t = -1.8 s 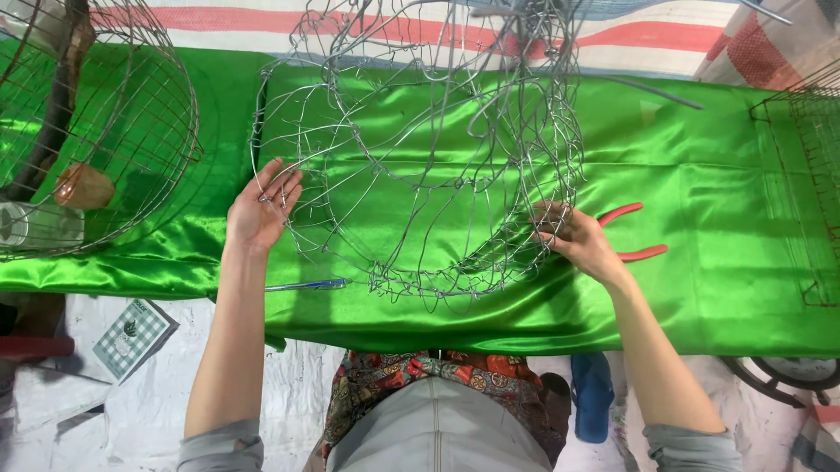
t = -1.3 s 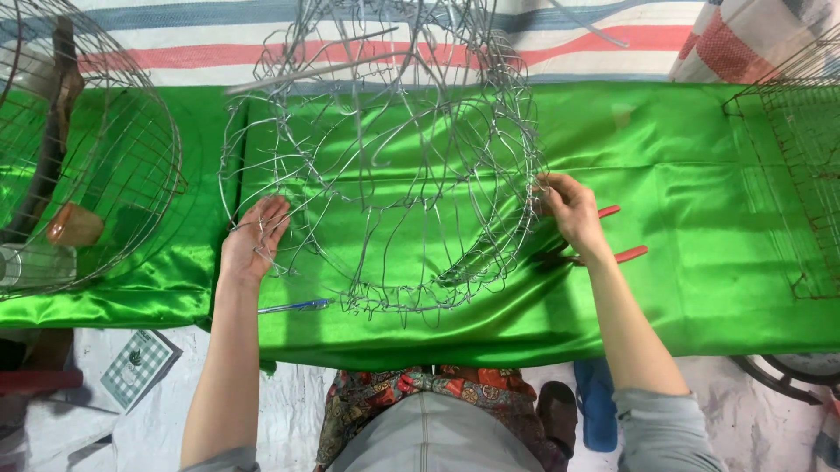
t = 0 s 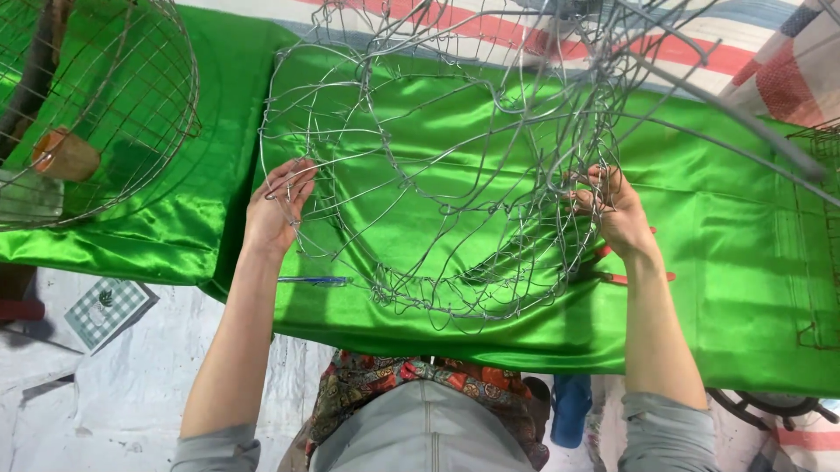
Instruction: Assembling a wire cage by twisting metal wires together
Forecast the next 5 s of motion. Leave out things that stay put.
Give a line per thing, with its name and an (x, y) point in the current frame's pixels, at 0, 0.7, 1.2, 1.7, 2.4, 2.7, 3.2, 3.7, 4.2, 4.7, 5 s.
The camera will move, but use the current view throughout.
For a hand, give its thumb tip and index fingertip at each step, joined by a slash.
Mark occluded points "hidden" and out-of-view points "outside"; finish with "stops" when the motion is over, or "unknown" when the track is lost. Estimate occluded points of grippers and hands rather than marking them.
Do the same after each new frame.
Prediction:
unfinished silver wire cage: (446, 157) (447, 162) (448, 162) (447, 161) (455, 152) (476, 159) (476, 159) (476, 159) (473, 175) stops
left hand: (290, 179)/(294, 162) (292, 176)/(294, 162) (296, 179)/(296, 162) (296, 176)/(298, 160) (279, 172)/(288, 157) (240, 157)/(252, 137) (355, 173)/(314, 82) (466, 196)/(451, 170) (462, 181)/(458, 140) (472, 142)/(474, 131) (457, 140)/(477, 121)
right hand: (576, 193)/(588, 171) (579, 195)/(587, 179) (578, 195)/(583, 180) (584, 205)/(587, 178) (673, 155)/(676, 133) (671, 130)/(661, 112) (659, 175)/(724, 41) (606, 174)/(693, 58) (603, 136)/(673, 95) (574, 164)/(586, 130) (571, 135)/(587, 123)

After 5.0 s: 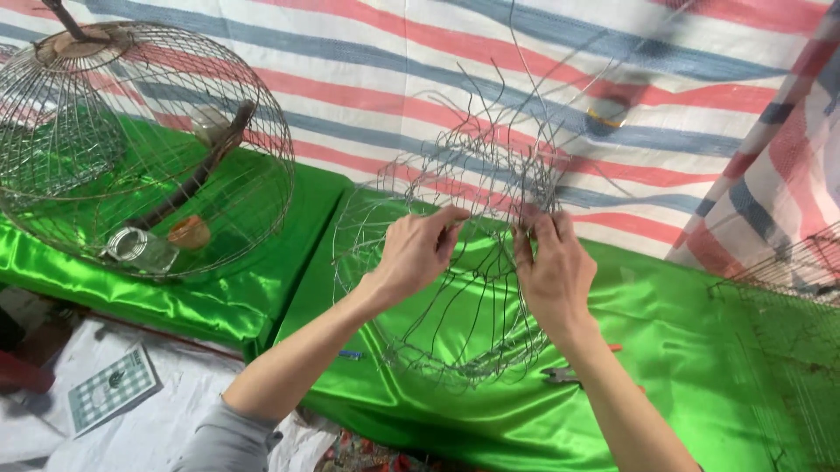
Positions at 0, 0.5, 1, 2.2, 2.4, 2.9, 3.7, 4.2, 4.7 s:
left hand: (455, 231)/(468, 222) (459, 225)/(465, 223) (446, 218)/(457, 212) (449, 195)/(466, 200) (458, 193)/(478, 207) (465, 195)/(483, 180) (468, 187)/(494, 173) (459, 178)/(479, 189) (462, 199)/(452, 132)
right hand: (517, 228)/(528, 225) (516, 216)/(523, 232) (520, 210)/(523, 228) (540, 199)/(525, 186) (525, 208)/(504, 193) (502, 212)/(494, 209) (509, 212)/(488, 178) (503, 214)/(485, 168) (511, 212)/(497, 192)

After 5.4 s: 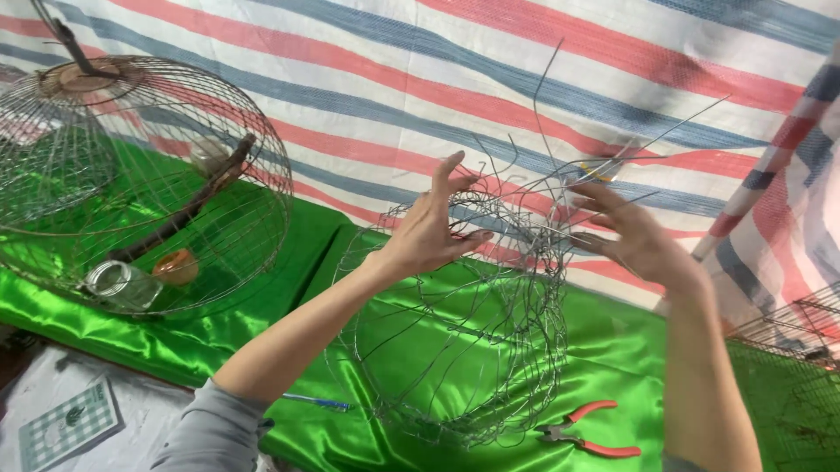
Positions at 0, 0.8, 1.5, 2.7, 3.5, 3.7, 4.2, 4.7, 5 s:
left hand: (491, 239)/(460, 158) (458, 218)/(472, 183) (470, 218)/(475, 194) (472, 215)/(474, 192) (458, 215)/(471, 171) (463, 215)/(473, 182) (456, 219)/(463, 154) (455, 215)/(469, 193) (464, 215)/(474, 191)
right hand: (588, 248)/(579, 188) (526, 202)/(507, 185) (514, 192)/(502, 200) (485, 191)/(476, 185) (491, 157)/(479, 171) (479, 213)/(466, 183) (469, 172)/(465, 176) (474, 164)/(469, 172) (471, 192)/(460, 172)

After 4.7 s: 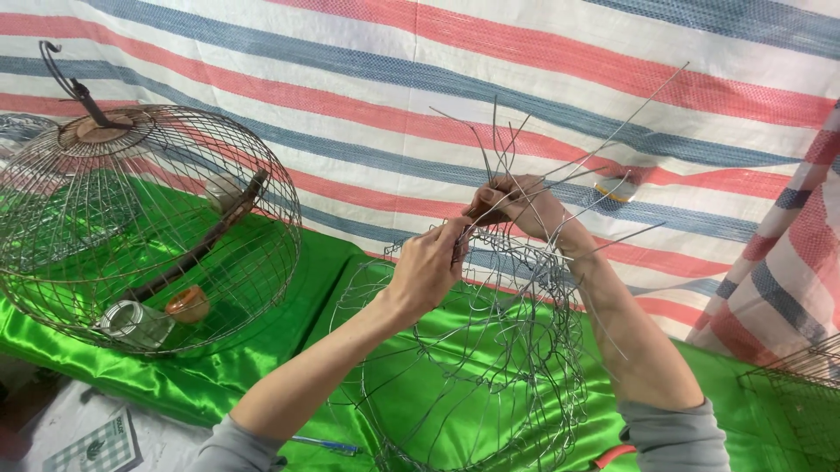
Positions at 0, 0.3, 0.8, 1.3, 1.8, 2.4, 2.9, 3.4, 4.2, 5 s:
unfinished silver wire cage: (472, 347) (469, 344) (470, 345) (475, 343) (480, 344) (475, 353) (477, 361) (482, 367) (476, 363) (476, 361)
left hand: (457, 245)/(470, 223) (465, 245)/(474, 220) (461, 271)/(453, 235) (442, 258)/(459, 233) (441, 261)/(469, 226) (464, 257)/(469, 233) (484, 274)/(477, 234) (475, 270)/(475, 239) (452, 257)/(459, 246) (473, 262)/(465, 253)
right hand: (474, 192)/(470, 199) (472, 221)/(460, 200) (480, 256)/(446, 207) (467, 222)/(462, 217) (466, 198)/(467, 210) (520, 213)/(488, 168) (558, 215)/(513, 249) (549, 218)/(529, 259) (542, 212)/(552, 261) (630, 279)/(616, 299)

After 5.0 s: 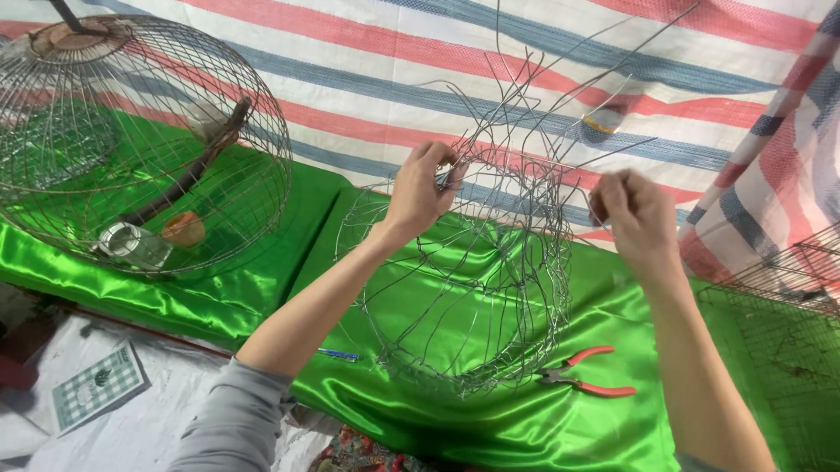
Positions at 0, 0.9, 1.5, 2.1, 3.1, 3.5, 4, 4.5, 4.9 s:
left hand: (465, 171)/(457, 162) (468, 175)/(459, 166) (463, 176)/(459, 165) (463, 176)/(459, 165) (459, 174)/(458, 164) (447, 171)/(452, 162) (450, 177)/(457, 164) (427, 199)/(449, 164) (436, 194)/(433, 173)
right hand: (608, 178)/(595, 198) (513, 263)/(507, 214) (508, 259)/(513, 233) (505, 256)/(510, 233) (509, 250)/(519, 242) (511, 248)/(526, 246) (509, 247)/(521, 241) (518, 271)/(508, 209) (553, 249)/(543, 222)

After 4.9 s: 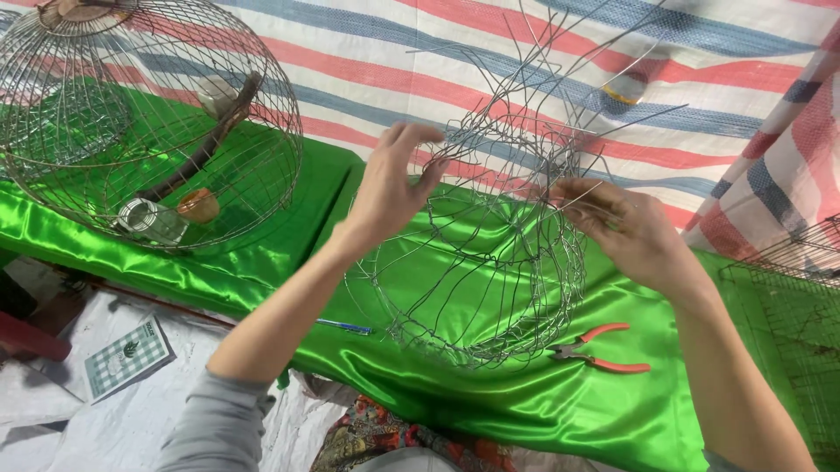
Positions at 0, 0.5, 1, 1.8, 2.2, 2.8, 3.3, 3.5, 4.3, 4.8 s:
left hand: (445, 160)/(442, 137) (460, 175)/(483, 172) (478, 171)/(484, 189) (488, 162)/(481, 193) (486, 175)/(475, 204) (480, 168)/(504, 144) (479, 169)/(503, 149) (486, 166)/(503, 143) (480, 162)/(483, 183) (480, 164)/(480, 193)
right hand: (567, 217)/(558, 188) (558, 204)/(539, 180) (549, 206)/(527, 166) (538, 202)/(522, 169) (545, 203)/(529, 168) (535, 220)/(529, 139) (521, 192)/(519, 149) (509, 199)/(514, 158) (503, 192)/(527, 182) (511, 192)/(521, 165)

